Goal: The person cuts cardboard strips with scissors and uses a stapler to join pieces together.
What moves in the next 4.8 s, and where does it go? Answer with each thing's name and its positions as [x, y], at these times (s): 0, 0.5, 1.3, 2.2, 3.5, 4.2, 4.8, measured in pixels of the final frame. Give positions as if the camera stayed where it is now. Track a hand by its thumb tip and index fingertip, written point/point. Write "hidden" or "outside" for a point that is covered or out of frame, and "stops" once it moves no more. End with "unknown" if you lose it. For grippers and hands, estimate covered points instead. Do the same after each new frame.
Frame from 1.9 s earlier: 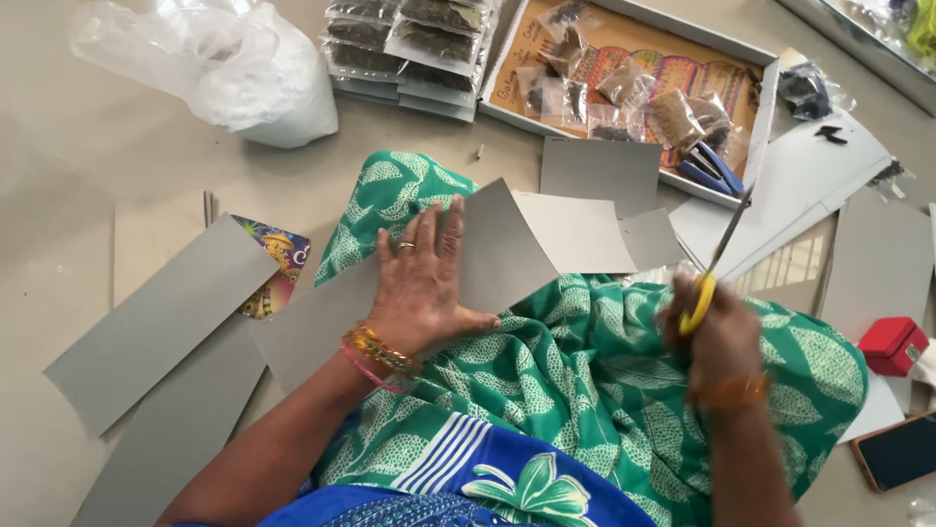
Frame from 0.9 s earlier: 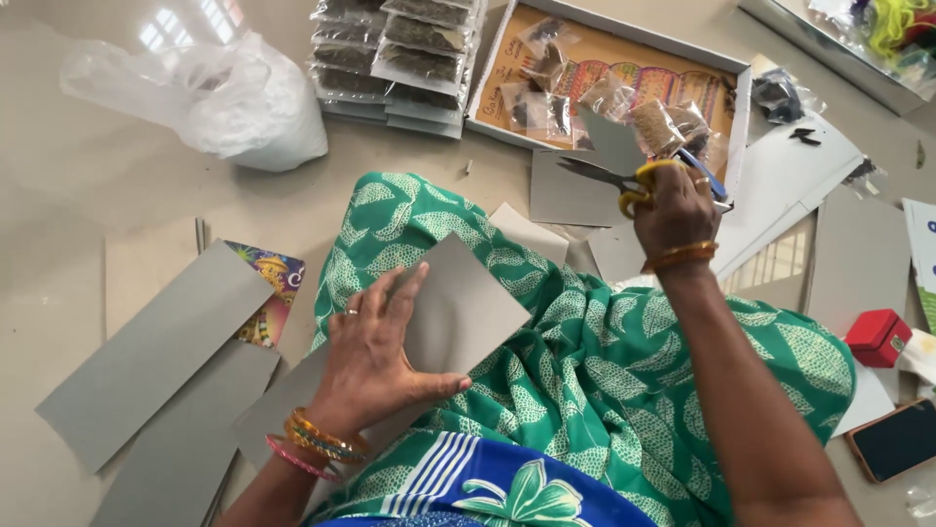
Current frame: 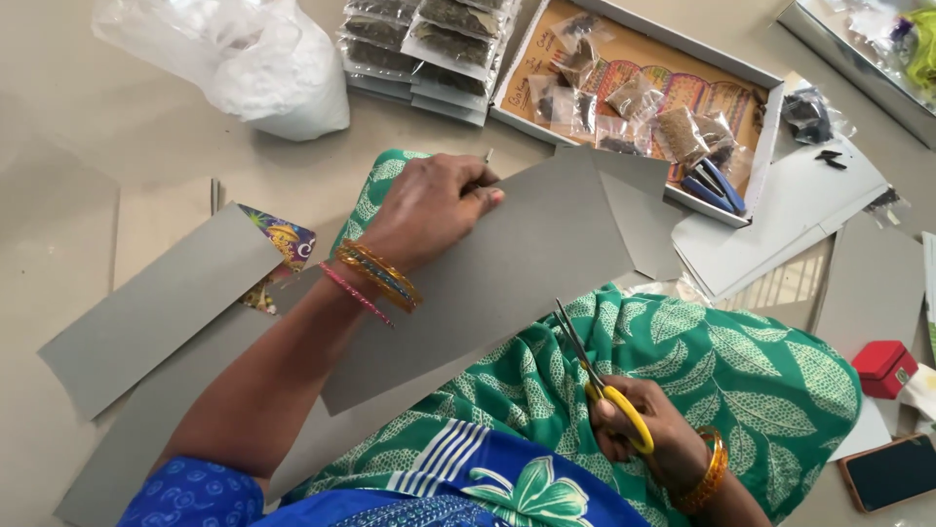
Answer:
yellow-handled scissors: [597, 382] [605, 380] [609, 380] [620, 380] [644, 379] [652, 383] [652, 389]
wide grey cardboard strip: [475, 278] [494, 279] [509, 281] [499, 314] [502, 326] [499, 335] [484, 320]
left hand: [499, 191]/[495, 186] [527, 198]/[520, 190] [501, 215]/[506, 198] [497, 245]/[482, 246] [523, 261]/[517, 275] [528, 268]/[505, 282] [518, 265]/[502, 281]
right hand: [600, 402]/[603, 418] [615, 399]/[599, 412] [603, 409]/[611, 418] [616, 409]/[610, 417] [638, 377]/[619, 409] [643, 369]/[614, 401] [630, 370]/[614, 398]

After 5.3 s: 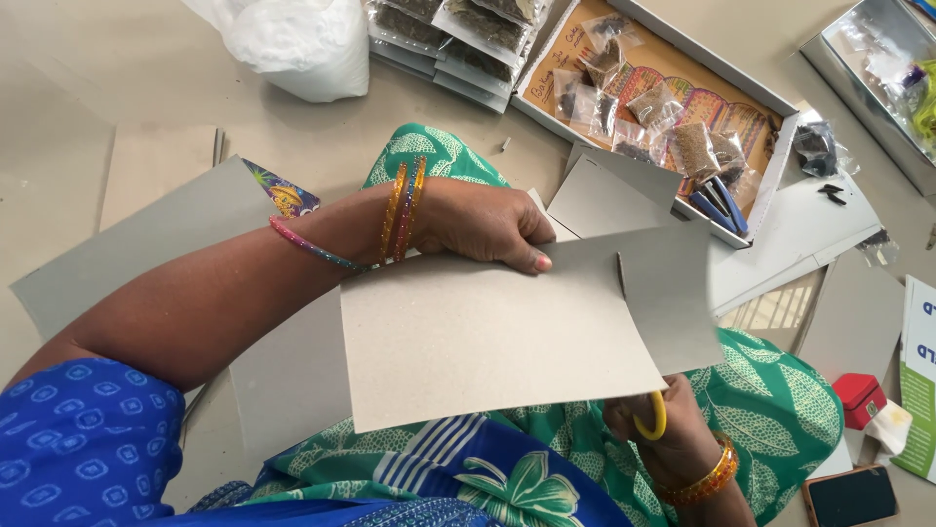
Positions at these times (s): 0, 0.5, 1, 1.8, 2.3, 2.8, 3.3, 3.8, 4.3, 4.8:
yellow-handled scissors: [652, 405] [642, 413] [645, 416] [640, 424] [630, 392] [604, 392] [592, 370] [597, 373] [602, 368] [615, 372]
wide grey cardboard strip: [526, 322] [526, 341] [512, 344] [688, 168] [563, 155] stops
grey cardboard strip: [292, 384] [292, 384] [292, 384] [292, 384] [416, 343] [522, 250] [508, 262] [512, 265] [516, 280] [528, 296]
small grey cardboard offcut: hidden hidden [666, 308] [629, 266] [629, 266] hidden hidden hidden hidden hidden
left hand: [552, 269]/[530, 281] [550, 285]/[532, 296] [547, 293]/[528, 302] [627, 103]/[602, 131] [361, 313]/[338, 294] [466, 196]/[471, 182] [474, 200]/[480, 192] [484, 199]/[490, 189] [503, 205]/[506, 198] [517, 221]/[520, 217]
right hand: [618, 390]/[613, 400] [623, 380]/[618, 390] [626, 373]/[614, 377] [614, 429]/[612, 439] [607, 411]/[609, 415] [593, 419]/[585, 419] [583, 383]/[580, 395] [584, 391]/[584, 401] [592, 377]/[590, 399] [594, 364]/[587, 394]

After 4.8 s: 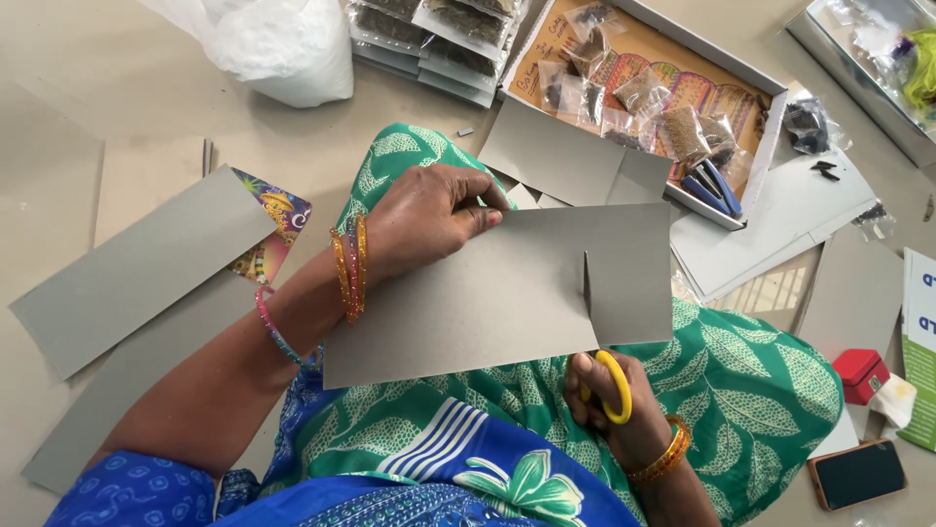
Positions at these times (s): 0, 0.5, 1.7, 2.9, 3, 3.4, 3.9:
yellow-handled scissors: [603, 363] [604, 363] [606, 368] [612, 383] stops
grey cardboard strip: [500, 293] [502, 296] [497, 296] [502, 311] [504, 316] [505, 326] [483, 348]
left hand: [496, 217]/[499, 213] [503, 219]/[508, 216] [500, 223]/[503, 227] [552, 238]/[547, 238] [552, 242]/[547, 239] [560, 244]/[553, 241] [568, 266]/[558, 266]
right hand: [582, 356]/[576, 387] [590, 352]/[574, 386] [577, 357]/[577, 363] [588, 349]/[583, 361] [589, 354]/[586, 364] [586, 362]/[589, 364] [584, 330]/[593, 275]

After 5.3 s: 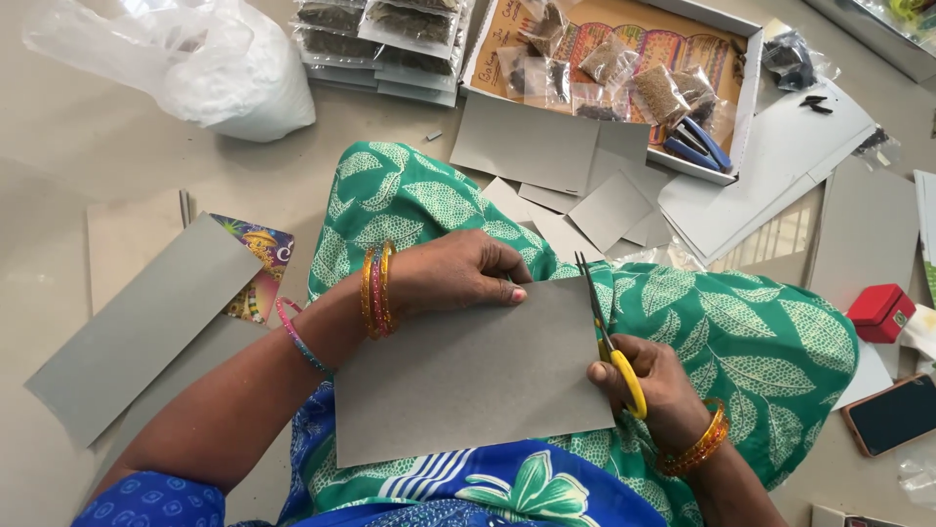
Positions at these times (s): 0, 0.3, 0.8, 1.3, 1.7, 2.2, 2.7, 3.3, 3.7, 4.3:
yellow-handled scissors: [608, 348] [634, 341] [706, 215] [651, 187] [630, 195] [749, 172] [737, 182] [657, 214] [640, 190] [612, 195]
wide grey cardboard strip: [524, 143] [524, 143] [524, 143] [524, 143] [524, 143] [552, 133] [521, 94] hidden hidden hidden
grey cardboard strip: [471, 373] [473, 370] [521, 72] [549, 163] [559, 170] [580, 117] [537, 99] stops
light grey cardboard piece: [614, 157] [614, 157] [614, 157] [614, 157] [614, 157] [657, 134] [593, 84] hidden hidden hidden
grey cardboard piece: hidden hidden hidden hidden hidden [640, 143] [573, 100] hidden hidden hidden
small grey cardboard offcut: [563, 239] [563, 239] [563, 239] [563, 239] [563, 239] [563, 239] [563, 239] [587, 234] [581, 226] [576, 210]
small grey cardboard offcut: [608, 211] [608, 211] [608, 211] [608, 211] [608, 211] [608, 211] [608, 211] [616, 203] [591, 191] [577, 189]
left hand: [523, 298]/[527, 291] [522, 304]/[520, 295] [474, 19]/[474, 12] [568, 137]/[568, 125] [565, 180]/[576, 125] [562, 115]/[557, 85] [540, 84]/[515, 40] [586, 206]/[529, 166] [568, 193]/[540, 187] [563, 172]/[545, 174]
right hand: [592, 366]/[593, 372] [614, 363]/[619, 371] [680, 201]/[708, 199] [618, 193]/[665, 195] [606, 220]/[651, 204] [715, 191]/[745, 176] [707, 203]/[731, 192] [640, 226]/[660, 222] [613, 205]/[633, 205] [598, 219]/[613, 199]

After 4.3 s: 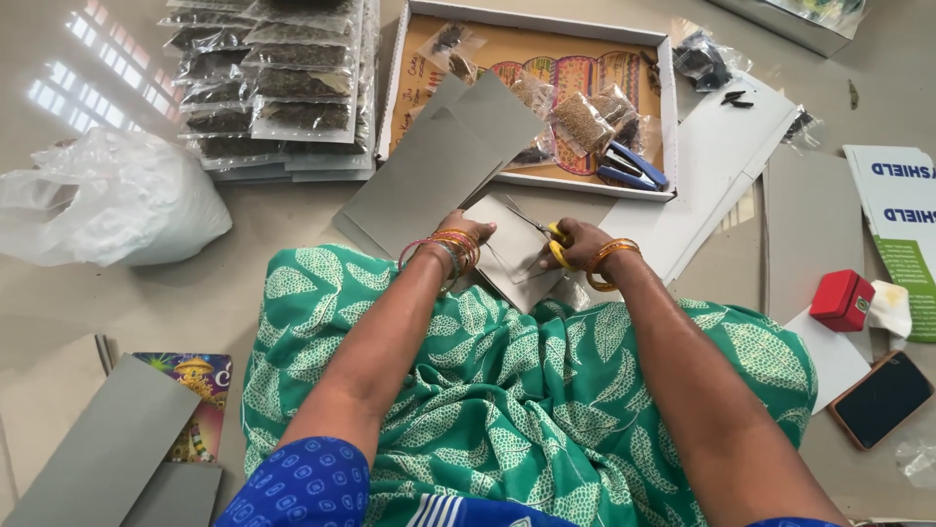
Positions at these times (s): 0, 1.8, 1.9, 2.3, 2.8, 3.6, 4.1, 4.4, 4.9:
yellow-handled scissors: [550, 236] hidden hidden [659, 260] [623, 248] [619, 263] [607, 255] [604, 276] [604, 276]
long grey cardboard strip: [105, 446] [102, 454] [105, 458] [90, 451] [238, 386] [310, 400] [359, 394] [370, 382] [318, 426]
left hand: [497, 222]/[481, 221] [159, 487]/[59, 426] [159, 484]/[59, 434] [128, 467]/[21, 431] [253, 390]/[180, 369] [209, 392]/[203, 346] [444, 431]/[375, 345] [437, 429]/[401, 358] [408, 389]/[397, 361]

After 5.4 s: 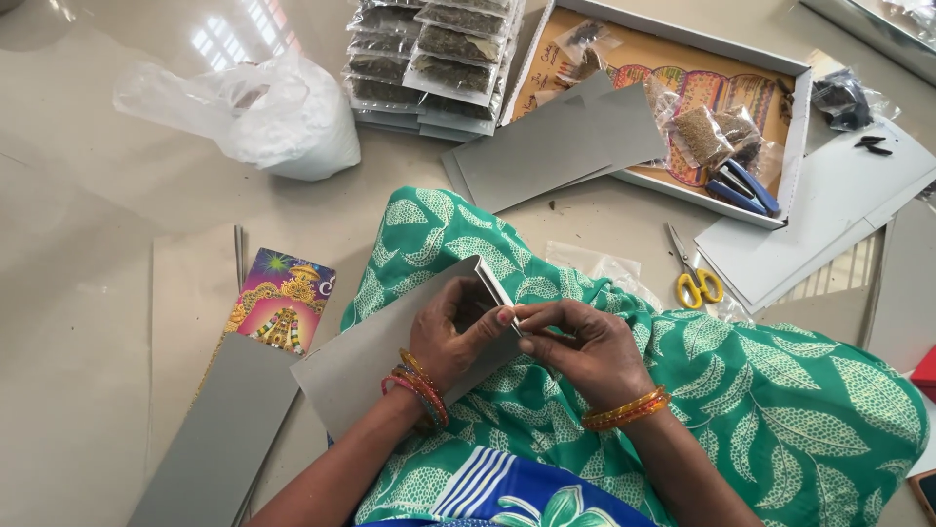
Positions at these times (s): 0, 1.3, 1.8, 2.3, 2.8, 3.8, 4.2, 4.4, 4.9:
grey cardboard strip: [560, 148] [560, 157] [604, 243] [547, 289] [587, 290] [586, 297] [581, 295] [581, 295] [633, 199]
long grey cardboard strip: [407, 348] [494, 320] [443, 332] [441, 332] [447, 328] [445, 348] [449, 349] [449, 349] [478, 311]
long grey cardboard strip: [494, 285] [551, 350] stops
left hand: [505, 315]/[489, 296] [394, 294]/[408, 278] [348, 318]/[367, 299] [419, 283]/[423, 274] [445, 290]/[451, 281] [488, 293]/[485, 277] [501, 293]/[492, 284] [501, 294]/[492, 286] [520, 229]/[511, 229]
right hand: [528, 348]/[527, 332] [564, 183]/[607, 136] [696, 222]/[690, 208] [619, 277]/[619, 254] [659, 282]/[660, 260] [656, 288]/[653, 272] [653, 285]/[650, 267] [654, 284]/[652, 267] [619, 270]/[603, 263]

